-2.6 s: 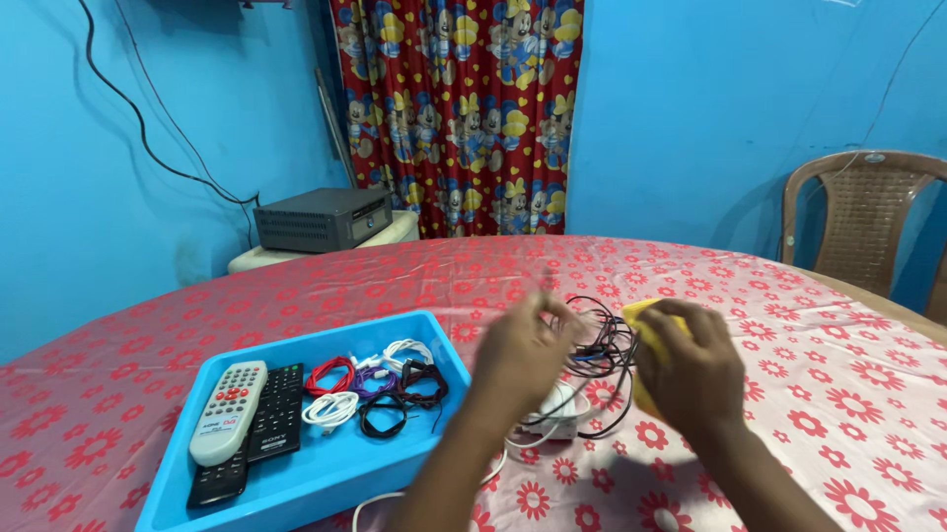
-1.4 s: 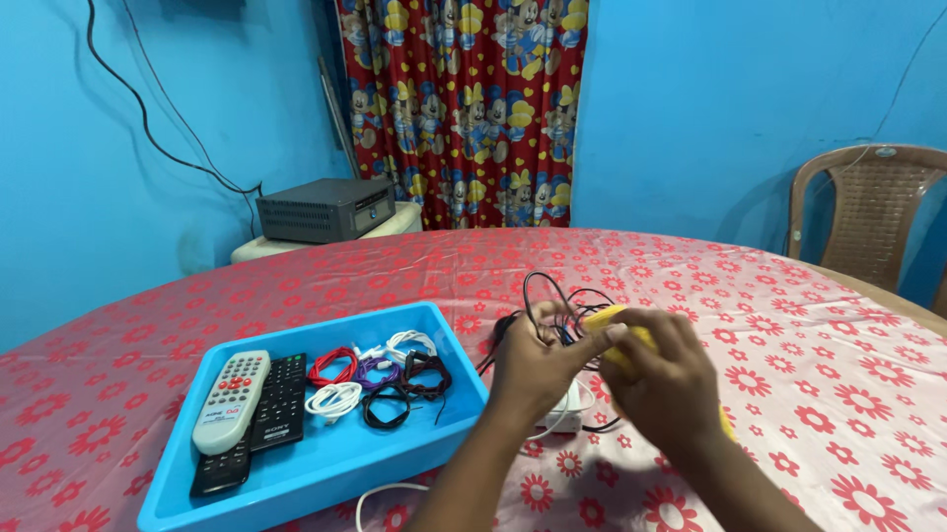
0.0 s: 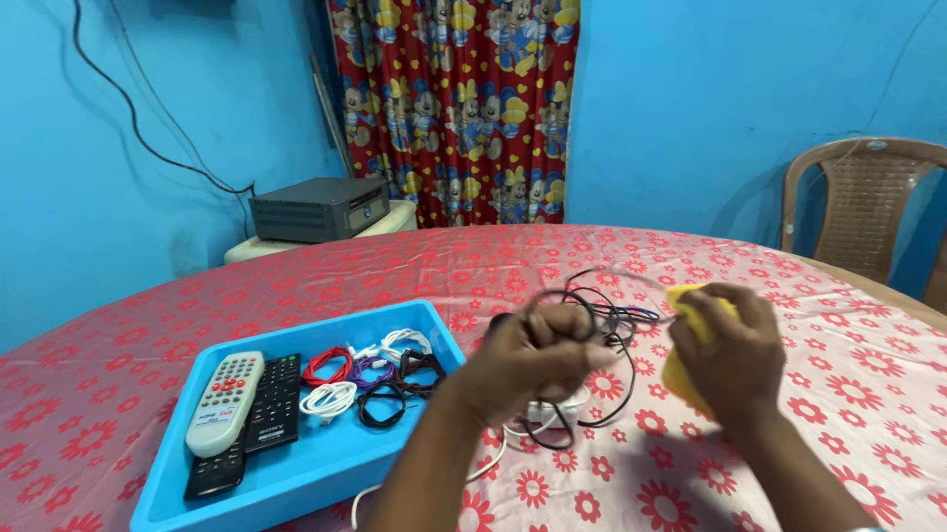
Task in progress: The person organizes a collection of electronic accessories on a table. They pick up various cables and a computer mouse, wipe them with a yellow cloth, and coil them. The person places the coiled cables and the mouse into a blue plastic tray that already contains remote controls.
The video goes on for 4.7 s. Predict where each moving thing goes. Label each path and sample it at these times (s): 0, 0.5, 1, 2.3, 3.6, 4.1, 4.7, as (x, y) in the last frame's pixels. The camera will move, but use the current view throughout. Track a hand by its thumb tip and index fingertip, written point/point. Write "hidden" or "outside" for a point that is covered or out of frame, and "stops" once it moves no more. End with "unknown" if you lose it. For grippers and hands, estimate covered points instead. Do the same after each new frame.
yellow cloth: (688, 347) (608, 361) (651, 352) (640, 361) (630, 362) (675, 377) (758, 401)
thick black cable: (571, 322) (572, 303) (526, 313) (562, 352) (540, 326) (442, 286) (492, 315)
left hand: (604, 354)/(568, 356) (597, 341)/(580, 318) (522, 278)/(551, 315) (589, 339)/(581, 351) (573, 323)/(548, 324) (455, 260)/(446, 276) (488, 274)/(506, 303)
right hand: (678, 320)/(687, 299) (592, 367)/(595, 346) (637, 345)/(640, 326) (642, 342)/(651, 317) (647, 342)/(652, 321) (678, 341)/(683, 318) (689, 337)/(704, 313)

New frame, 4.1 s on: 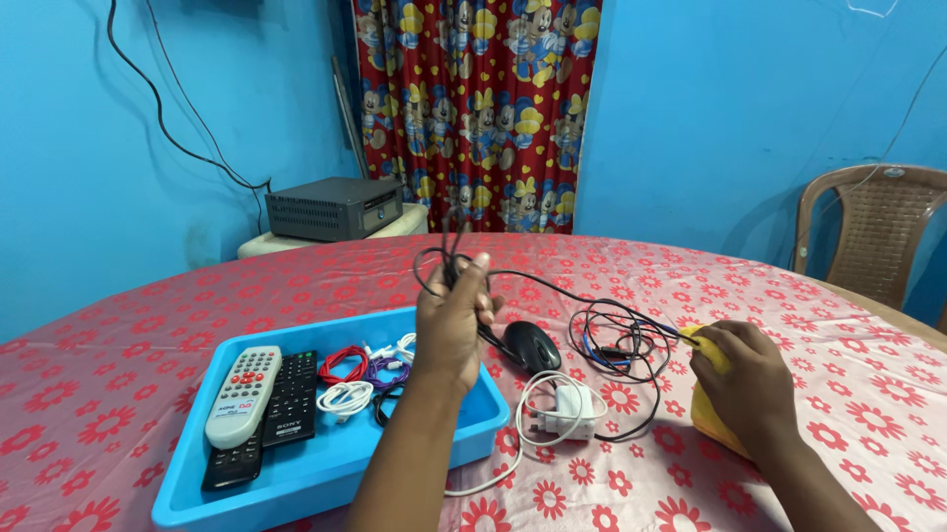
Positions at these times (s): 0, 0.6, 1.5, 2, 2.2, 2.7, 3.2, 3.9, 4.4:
yellow cloth: (710, 390) (798, 420) stops
thick black cable: (462, 287) (512, 318) (584, 375) (616, 386) (624, 386) (629, 406) (595, 382) (588, 401) (596, 410)
left hand: (479, 261)/(469, 276) (510, 276)/(527, 306) (584, 316)/(593, 356) (549, 314)/(554, 319) (563, 333)/(563, 367) (640, 458)/(640, 445) (580, 307)/(555, 339) (600, 350)/(617, 363) (612, 324)/(674, 342)
right hand: (697, 355)/(702, 332) (708, 352)/(724, 328) (631, 346)/(611, 340) (708, 301)/(667, 317) (717, 302)/(681, 312) (685, 310)/(655, 319) (657, 336)/(649, 338) (624, 377)/(619, 364) (633, 356)/(613, 344)

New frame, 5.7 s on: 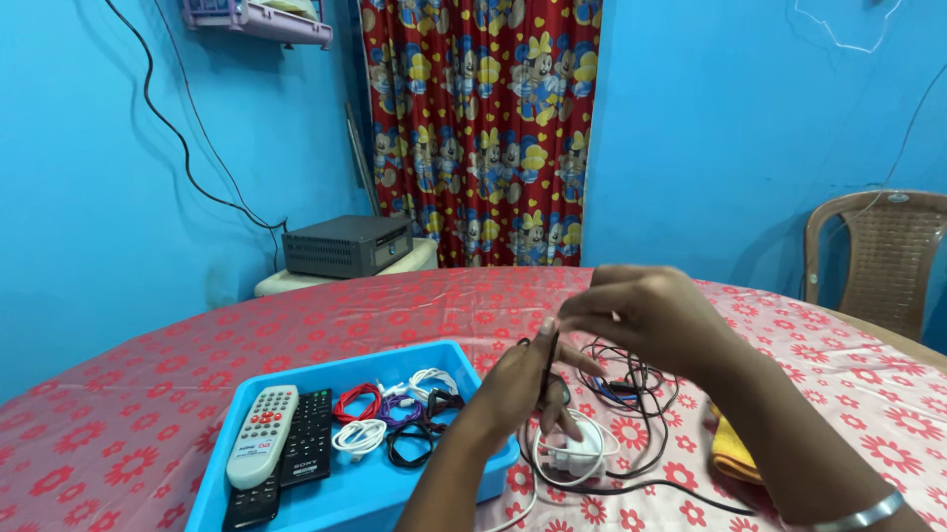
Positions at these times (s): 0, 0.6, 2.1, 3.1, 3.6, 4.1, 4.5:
thick black cable: (547, 387) (521, 376) (498, 371) (475, 330) (474, 324) (545, 371) (527, 357)
left hand: (544, 313)/(591, 365) (500, 298)/(557, 293) (493, 298)/(493, 385) (484, 290)/(467, 246) (514, 308)/(497, 264) (538, 314)/(590, 415) (506, 302)/(560, 383)
right hand: (574, 328)/(566, 313) (548, 327)/(529, 334) (594, 362)/(566, 348) (534, 379)/(524, 328) (524, 385)/(518, 379) (562, 322)/(547, 312) (550, 335)/(533, 369)

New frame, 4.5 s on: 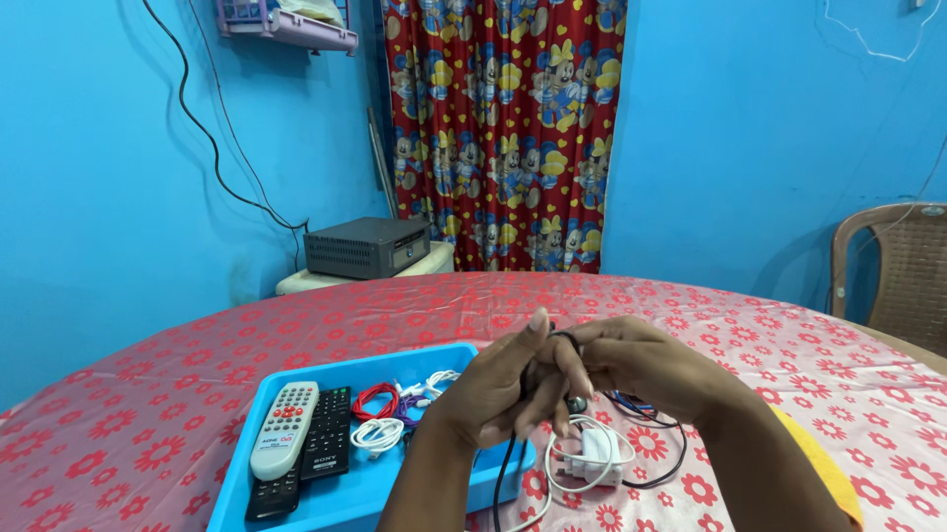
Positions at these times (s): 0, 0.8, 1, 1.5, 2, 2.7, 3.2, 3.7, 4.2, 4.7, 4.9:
thick black cable: (550, 364) (495, 333) (550, 344) (559, 378) (546, 361) (531, 348) (517, 335) (497, 314) (503, 303) (506, 308) (518, 320)
left hand: (531, 308)/(583, 390) (457, 265)/(527, 262) (528, 290)/(596, 325) (600, 387)/(614, 426) (573, 332)/(585, 388) (543, 316)/(566, 302) (515, 307)/(534, 265) (450, 274)/(489, 284) (458, 272)/(502, 310) (472, 275)/(497, 323) (492, 284)/(506, 346)
right hand: (573, 342)/(555, 375) (562, 431)/(548, 446) (583, 377)/(563, 373) (588, 371)/(579, 370) (573, 351)/(580, 361) (564, 359)/(571, 351) (552, 349)/(579, 325) (548, 338)/(546, 325) (568, 325)/(572, 304) (551, 327)/(544, 305) (548, 331)/(540, 323)

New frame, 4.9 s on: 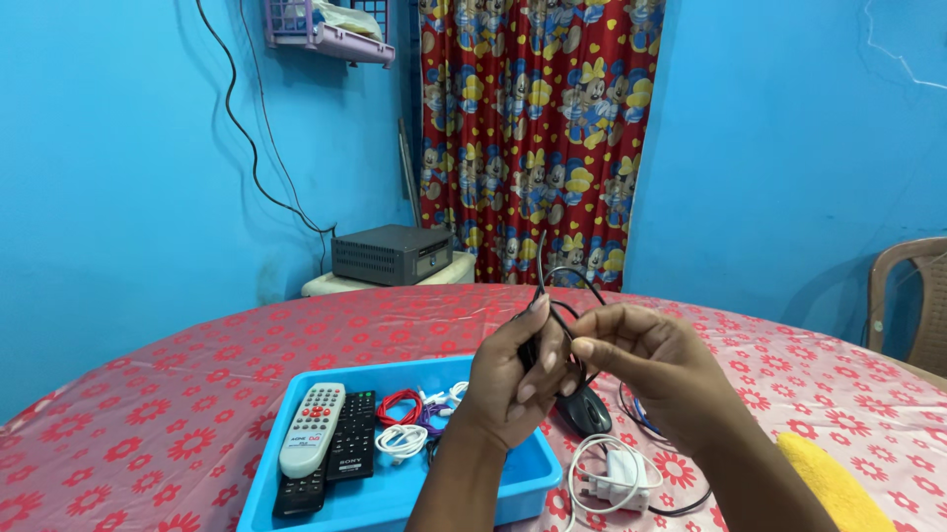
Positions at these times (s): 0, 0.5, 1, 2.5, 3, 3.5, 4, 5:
thick black cable: (555, 334) (567, 349) (580, 354) (511, 304) (631, 351) (638, 357) (632, 349) (577, 315)
left hand: (530, 297)/(543, 360) (539, 317)/(533, 378) (570, 322)/(572, 360) (468, 303)/(487, 313) (592, 307)/(597, 335) (609, 317)/(614, 342) (626, 315)/(631, 335) (535, 295)/(551, 310)
right hand: (586, 347)/(576, 338) (580, 369)/(555, 358) (594, 353)/(588, 335) (619, 337)/(593, 334) (633, 337)/(633, 317) (633, 344)/(647, 297) (640, 329)/(670, 289) (687, 293)/(715, 280)

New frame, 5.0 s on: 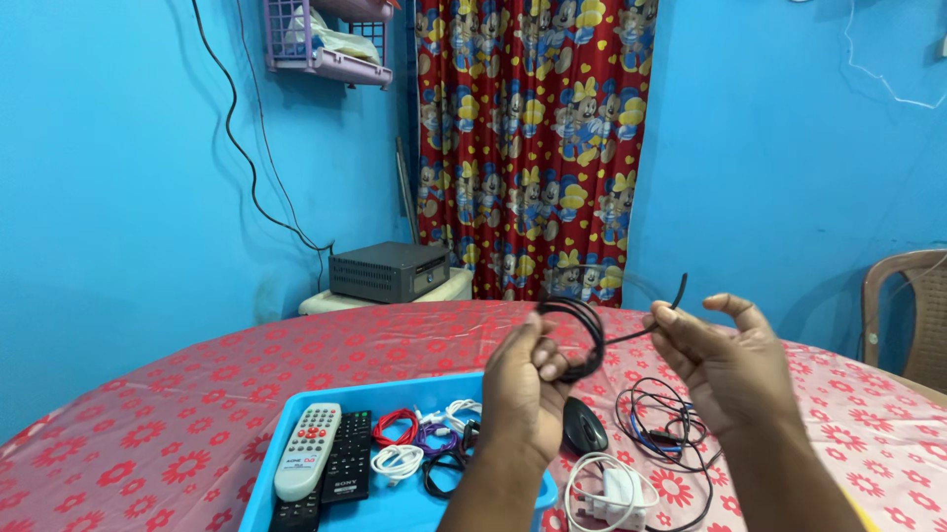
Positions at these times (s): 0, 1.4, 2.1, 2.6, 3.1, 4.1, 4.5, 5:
thick black cable: (571, 337) (583, 359) (577, 368) (627, 388) (627, 377) (640, 374) (617, 359) (624, 392)
left hand: (530, 317)/(545, 332) (564, 313)/(551, 338) (572, 317)/(565, 343) (615, 336)/(612, 360) (627, 338)/(632, 353) (626, 331)/(635, 341) (608, 342)/(602, 323) (584, 339)/(612, 358)
right hand: (679, 314)/(706, 301) (670, 311)/(657, 305) (615, 356)/(598, 338) (667, 372)/(651, 345) (653, 358)/(638, 338) (655, 346)/(653, 329) (647, 355)/(639, 329) (655, 366)/(632, 350)

